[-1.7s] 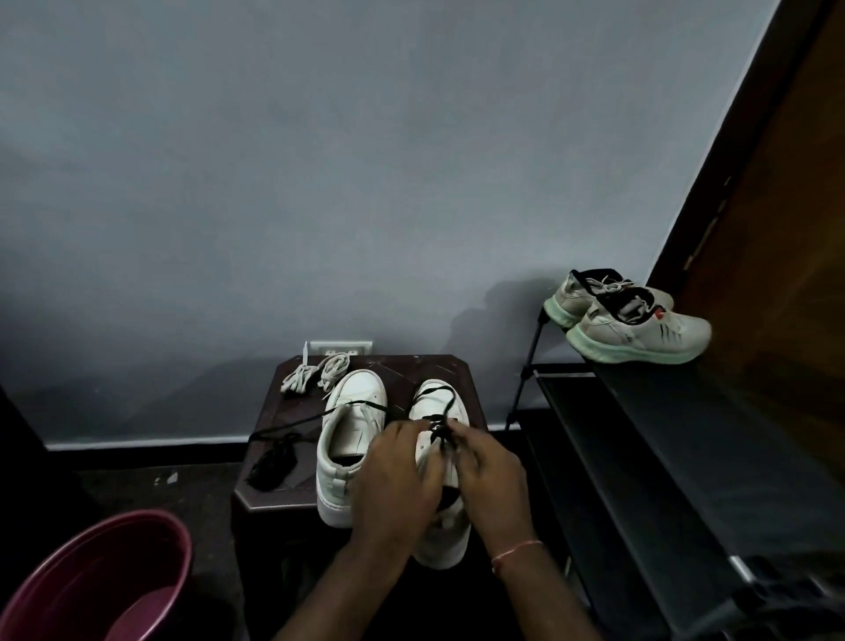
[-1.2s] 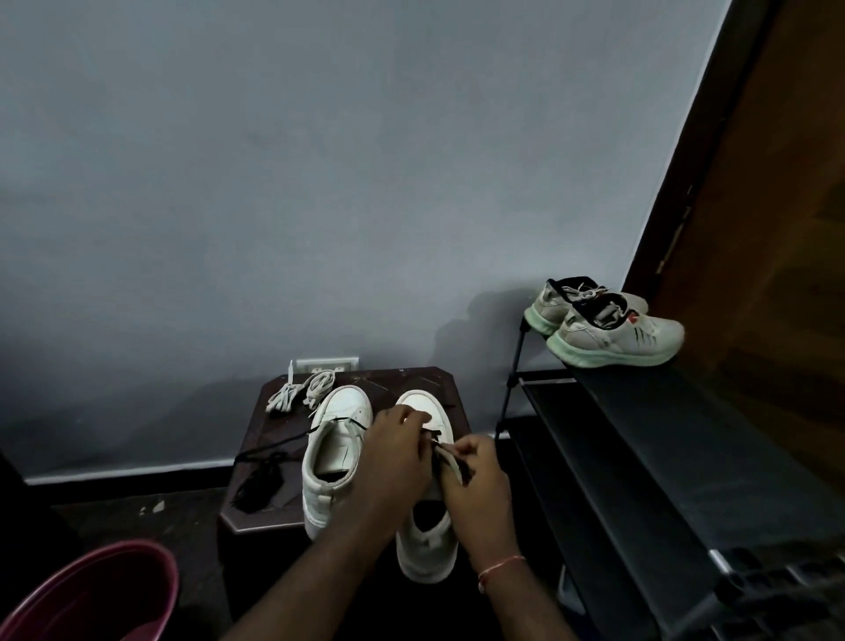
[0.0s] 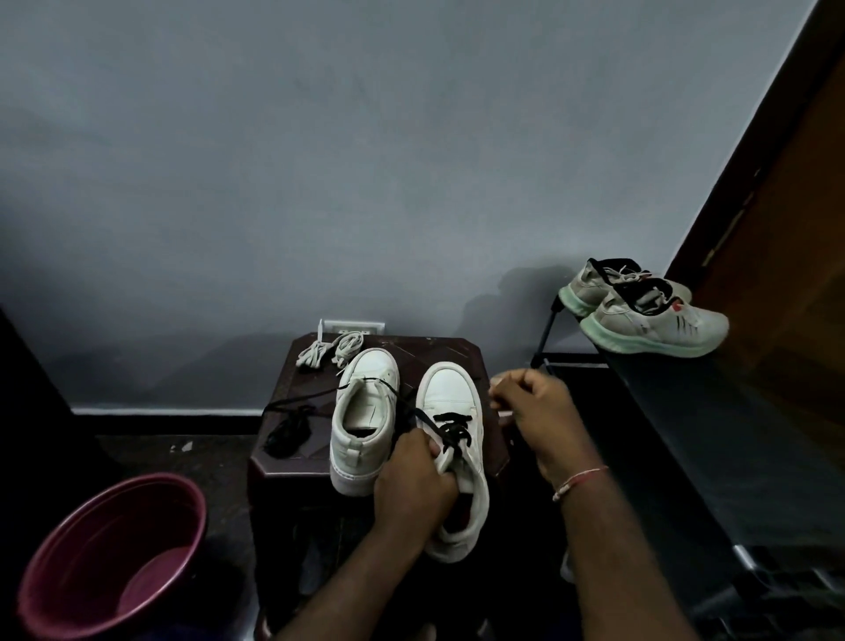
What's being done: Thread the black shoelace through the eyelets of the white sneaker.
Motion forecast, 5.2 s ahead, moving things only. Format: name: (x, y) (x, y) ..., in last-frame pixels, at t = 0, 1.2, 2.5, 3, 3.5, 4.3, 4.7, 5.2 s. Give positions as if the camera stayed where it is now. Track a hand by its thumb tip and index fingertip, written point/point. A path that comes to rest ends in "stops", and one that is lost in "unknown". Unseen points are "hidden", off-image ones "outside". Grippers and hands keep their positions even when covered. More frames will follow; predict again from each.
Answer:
left hand: (443, 464)/(435, 452) (456, 442)/(443, 439) (452, 436)/(443, 433) (451, 436)/(440, 435) (453, 437)/(442, 435) (448, 439)/(438, 434) (457, 437)/(441, 436) (448, 460)/(450, 458)
right hand: (492, 383)/(488, 388) (458, 444)/(461, 451) (473, 414)/(478, 432) (478, 430)/(475, 444) (463, 435)/(473, 456) (520, 394)/(513, 403) (525, 417)/(517, 420) (460, 447)/(468, 417)

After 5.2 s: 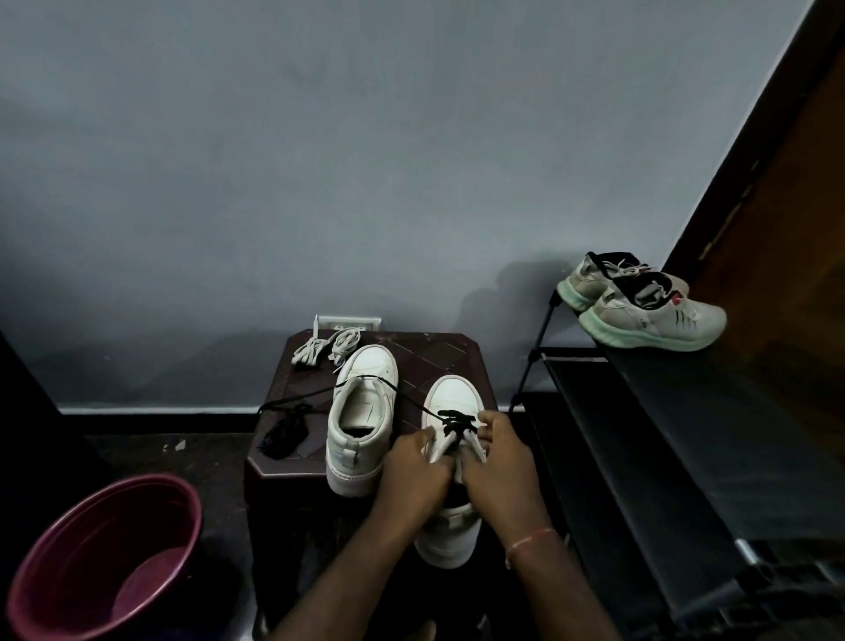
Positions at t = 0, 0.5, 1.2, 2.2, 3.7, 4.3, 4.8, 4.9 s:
black shoelace: (454, 422) (452, 419) (454, 419) (449, 410) (437, 410) (441, 403) (442, 394) (446, 395)
left hand: (450, 460)/(452, 456) (441, 429)/(440, 464) (453, 422)/(461, 436) (456, 423)/(461, 427) (462, 427)/(465, 442) (468, 424)/(460, 429) (419, 335)/(427, 346) (458, 391)/(455, 395)
right hand: (462, 446)/(469, 415) (469, 432)/(470, 433) (478, 438)/(482, 430) (467, 442)/(469, 451) (457, 435)/(461, 435) (457, 436)/(462, 433) (453, 444)/(463, 427) (453, 443)/(464, 433)

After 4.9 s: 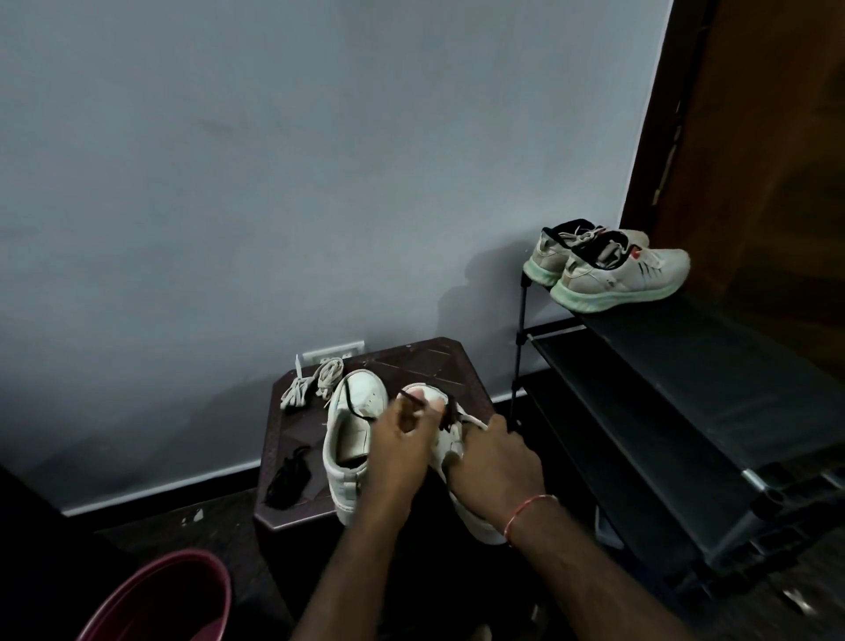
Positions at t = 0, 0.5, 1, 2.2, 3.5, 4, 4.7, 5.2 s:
black shoelace: (429, 404) (436, 412) (418, 412) (444, 417) (453, 425) (446, 422) (441, 405) (438, 394)
left hand: (439, 397)/(439, 402) (452, 431)/(452, 422) (343, 337)/(351, 348) (413, 433)/(414, 446) (436, 437)/(429, 422) (432, 429)/(425, 420) (443, 402)/(445, 397) (447, 406)/(448, 400)
right hand: (449, 449)/(459, 436) (447, 436)/(457, 434) (449, 448)/(458, 427) (501, 442)/(496, 451) (517, 389)/(510, 389) (471, 435)/(475, 440) (486, 417)/(485, 433) (486, 416)/(490, 432)

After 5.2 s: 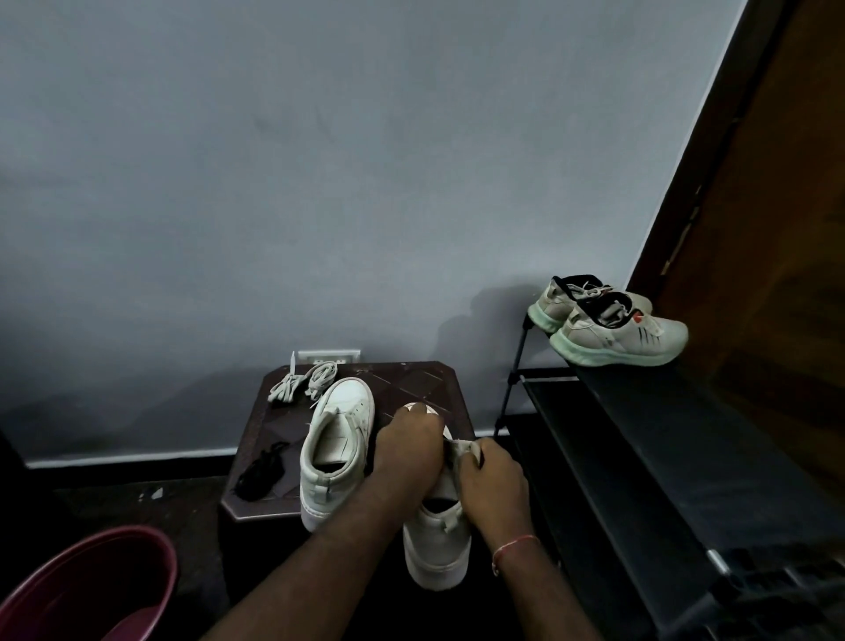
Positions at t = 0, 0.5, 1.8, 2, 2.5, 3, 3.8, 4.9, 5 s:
black shoelace: (425, 416) (434, 439) (421, 432) (434, 441) (438, 444) (409, 433) (433, 444) stops
left hand: (432, 429)/(433, 424) (442, 443)/(428, 441) (378, 388)/(386, 387) (425, 420)/(433, 396) (429, 431)/(420, 429) (337, 379)/(333, 380) (418, 433)/(423, 436) stops
right hand: (468, 447)/(469, 463) (461, 443)/(469, 463) (462, 440)/(465, 451) (458, 442)/(462, 457) (457, 441)/(460, 452) stops

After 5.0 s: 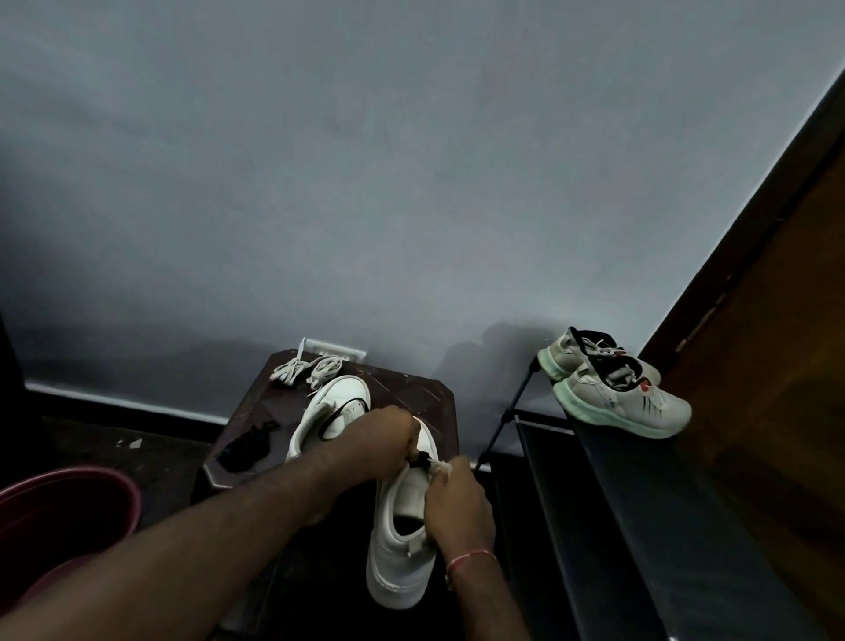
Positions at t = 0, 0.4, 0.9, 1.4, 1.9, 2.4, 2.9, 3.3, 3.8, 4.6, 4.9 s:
black shoelace: (419, 459) (410, 451) (402, 446) (417, 455) (399, 452) (415, 463) (415, 463) (406, 459) (402, 455) (388, 450) (401, 452)
left hand: (403, 447)/(406, 450) (400, 414)/(396, 414) (352, 366)/(357, 366) (404, 427)/(411, 427) (380, 378)/(384, 350) (404, 486)/(392, 474) (403, 495)/(407, 474) (402, 476)/(401, 460) (398, 475)/(395, 465) (399, 483)/(401, 464) (394, 483)/(392, 468)
right hand: (440, 461)/(441, 472) (444, 462)/(444, 471) (444, 463)/(444, 470) (445, 461)/(445, 472) (443, 465)/(441, 473) (442, 479)/(441, 488) (439, 481)/(436, 450) (411, 477)/(410, 472) (447, 438)/(445, 421) (400, 459)/(397, 448) (452, 432)/(461, 408)

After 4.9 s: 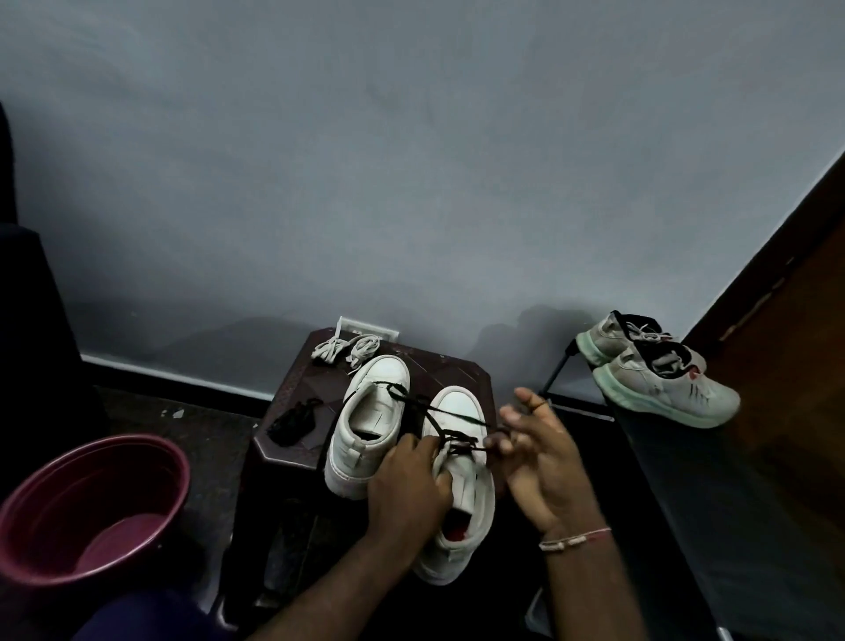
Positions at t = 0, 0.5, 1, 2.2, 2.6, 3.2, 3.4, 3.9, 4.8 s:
black shoelace: (453, 434) (454, 439) (455, 438) (455, 430) (447, 430) (462, 432) (454, 436) (480, 432) (457, 433)
left hand: (441, 463)/(439, 448) (443, 470)/(440, 452) (444, 453)/(437, 453) (434, 429)/(438, 418) (441, 430)/(442, 423) (452, 436)/(448, 425) (450, 435)/(446, 428) (451, 435)/(447, 423) (446, 440)/(443, 429)
right hand: (505, 416)/(514, 392) (478, 431)/(472, 412) (490, 429)/(471, 409) (481, 431)/(485, 407) (458, 427)/(460, 426) (473, 434)/(467, 410) (460, 432)/(459, 425) (549, 412)/(553, 405) (468, 431)/(467, 436)

